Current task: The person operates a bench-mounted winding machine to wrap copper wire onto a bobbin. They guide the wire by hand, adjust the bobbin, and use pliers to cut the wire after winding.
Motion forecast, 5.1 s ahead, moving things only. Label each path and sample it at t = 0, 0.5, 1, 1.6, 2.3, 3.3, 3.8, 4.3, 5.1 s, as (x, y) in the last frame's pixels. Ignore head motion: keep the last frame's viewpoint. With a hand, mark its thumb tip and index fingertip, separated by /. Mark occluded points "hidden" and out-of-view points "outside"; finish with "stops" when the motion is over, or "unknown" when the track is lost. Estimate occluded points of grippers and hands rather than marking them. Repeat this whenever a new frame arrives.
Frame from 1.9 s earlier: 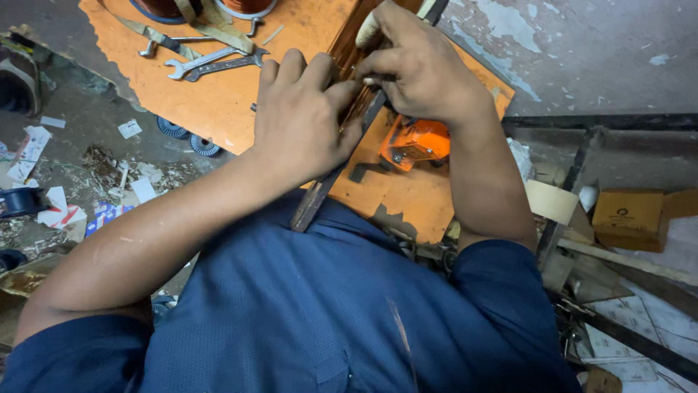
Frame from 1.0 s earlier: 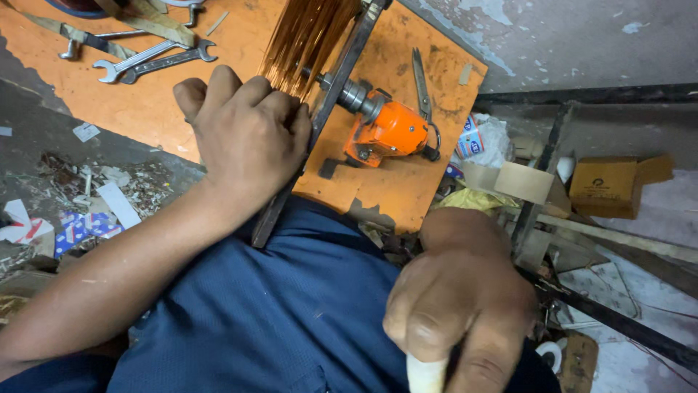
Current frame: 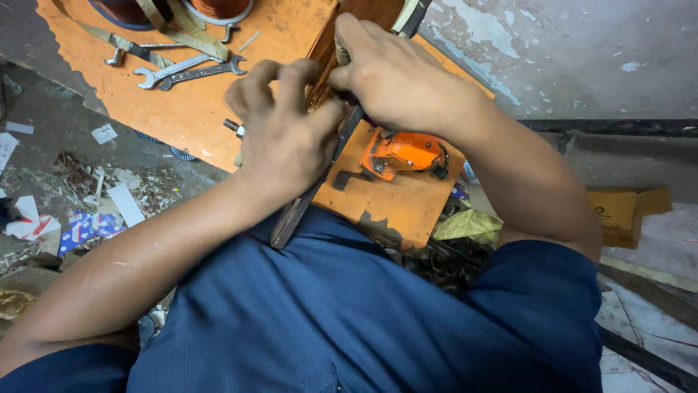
left hand: (330, 125)/(334, 110) (318, 106)/(317, 93) (312, 116)/(309, 102) (341, 123)/(338, 113) (336, 106)/(341, 76) (337, 99)/(332, 89) (354, 123)/(353, 95) (358, 97)/(358, 86) (356, 80)/(353, 69)
right hand: (340, 82)/(350, 56) (357, 99)/(347, 81) (359, 109)/(340, 90) (355, 78)/(354, 51) (346, 124)/(350, 117) (353, 117)/(355, 111) (367, 101)/(367, 99) (380, 104)/(380, 99) (382, 99)/(381, 93)

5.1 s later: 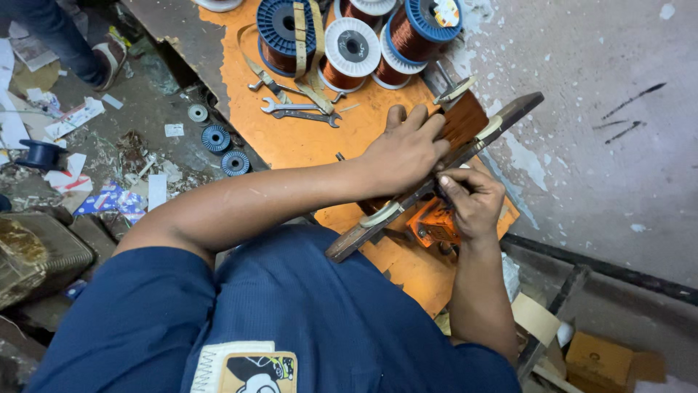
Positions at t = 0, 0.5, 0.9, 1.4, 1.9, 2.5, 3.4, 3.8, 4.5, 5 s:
left hand: (430, 159)/(430, 151) (431, 176)/(429, 163) (434, 158)/(432, 147) (432, 169)/(430, 158) (433, 168)/(433, 155) (426, 162)/(425, 155) (434, 171)/(435, 151) (424, 166)/(427, 149) (432, 152)/(428, 144) (423, 146)/(426, 137)
right hand: (441, 180)/(442, 175) (443, 172)/(444, 169) (441, 174)/(442, 170) (445, 168)/(446, 166) (440, 170)/(441, 167) (444, 167)/(445, 162) (443, 164)/(444, 162) (451, 159)/(447, 170) (446, 164)/(442, 170) (506, 141)/(494, 150)

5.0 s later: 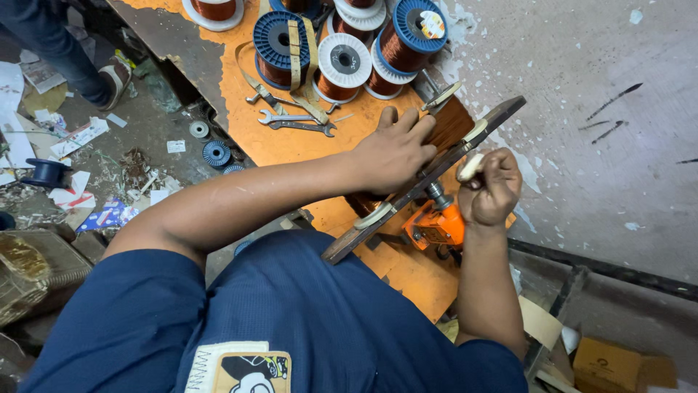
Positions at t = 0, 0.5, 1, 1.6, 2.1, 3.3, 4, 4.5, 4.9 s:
thin copper wire strand: hidden hidden hidden hidden hidden (405, 351) (422, 391) (379, 258) (361, 202)
left hand: (418, 167)/(421, 158) (418, 172)/(415, 169) (416, 164)/(421, 162) (413, 167)/(407, 167) (421, 170)/(420, 172) (338, 152)/(335, 154) (314, 161)/(312, 160) (187, 43)/(202, 34) unknown
right hand: (493, 161)/(483, 168) (479, 160)/(474, 169) (497, 169)/(483, 155) (484, 158)/(498, 142) (483, 149)/(503, 135) outside/(429, 383) (424, 373)/(412, 362) (371, 255)/(371, 243) (348, 222)/(342, 209)

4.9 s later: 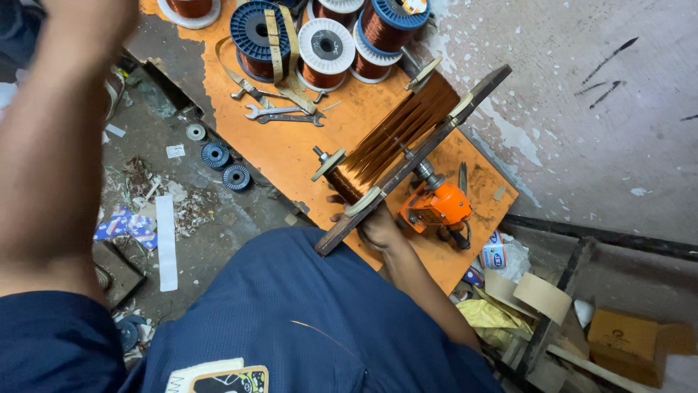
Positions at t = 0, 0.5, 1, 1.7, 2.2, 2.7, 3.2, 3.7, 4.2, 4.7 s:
thin copper wire strand: (358, 183) (342, 141) (311, 226) (347, 193) (344, 211) (347, 198) (352, 202) (349, 201) (336, 210) (330, 223)
right hand: (349, 207)/(343, 195) (343, 205)/(337, 201) (336, 205)/(325, 199) (341, 199)/(334, 204) (324, 216)/(323, 205) (350, 191)/(345, 193) (353, 193)/(349, 190) (357, 195)/(340, 195) (338, 200)/(331, 196) (320, 220)/(313, 212)

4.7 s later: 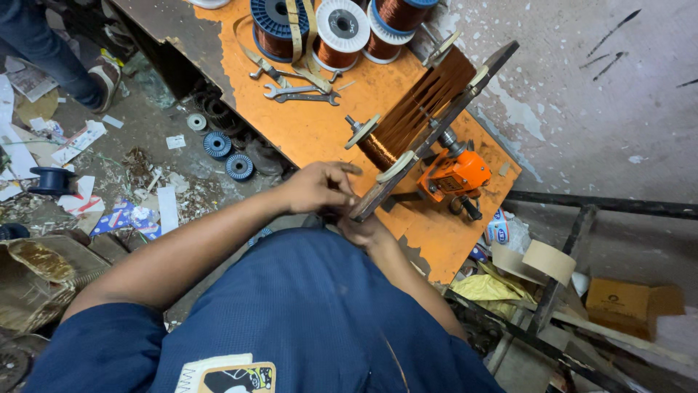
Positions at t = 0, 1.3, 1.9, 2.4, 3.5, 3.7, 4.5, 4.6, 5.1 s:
thin copper wire strand: (351, 201) (333, 206) (310, 213) (305, 218) (242, 216) (322, 222) (187, 263) (184, 263) (179, 266)
left hand: (351, 201)/(350, 198) (312, 224)/(314, 211) (292, 233)/(298, 221) (288, 245)/(289, 231) (204, 219)/(196, 207) (311, 222)/(315, 207) (182, 260)/(187, 259) (180, 260)/(186, 260) (175, 261)/(180, 262)
right hand: (338, 199)/(330, 192) (330, 209)/(324, 198) (340, 214)/(329, 205) (335, 216)/(323, 211) (298, 216)/(291, 217) (279, 225)/(266, 218) (447, 204)/(454, 199) (449, 201)/(456, 199) (450, 198)/(475, 195)

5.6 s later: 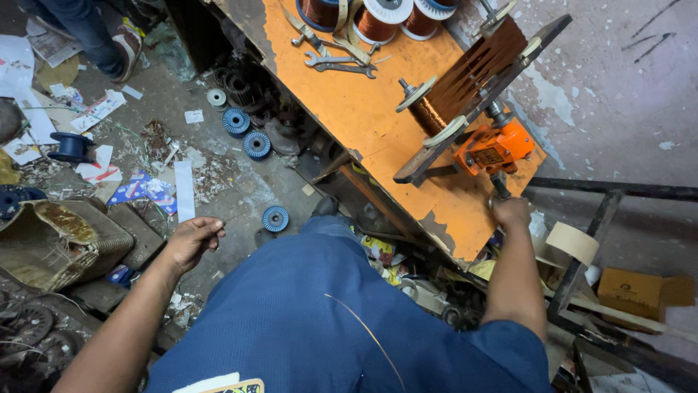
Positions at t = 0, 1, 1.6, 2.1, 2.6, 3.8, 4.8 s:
metal scissors: (501, 196) (560, 225) (342, 227) (265, 216) (260, 216) (433, 240) (434, 207)
thin copper wire strand: (224, 226) (238, 220) (240, 215) (238, 213) (237, 217) (269, 237) hidden
left hand: (222, 220)/(226, 222) (239, 212)/(241, 214) (243, 206)/(244, 211) (244, 203)/(248, 200) (245, 209)/(248, 210) (270, 236)/(270, 239) (384, 182)/(390, 172)
right hand: (487, 189)/(504, 198) (532, 255)/(536, 243) (341, 249)/(351, 240) (274, 249)/(291, 230) (269, 249)/(286, 230) (417, 236)/(415, 247) (433, 211)/(433, 205)

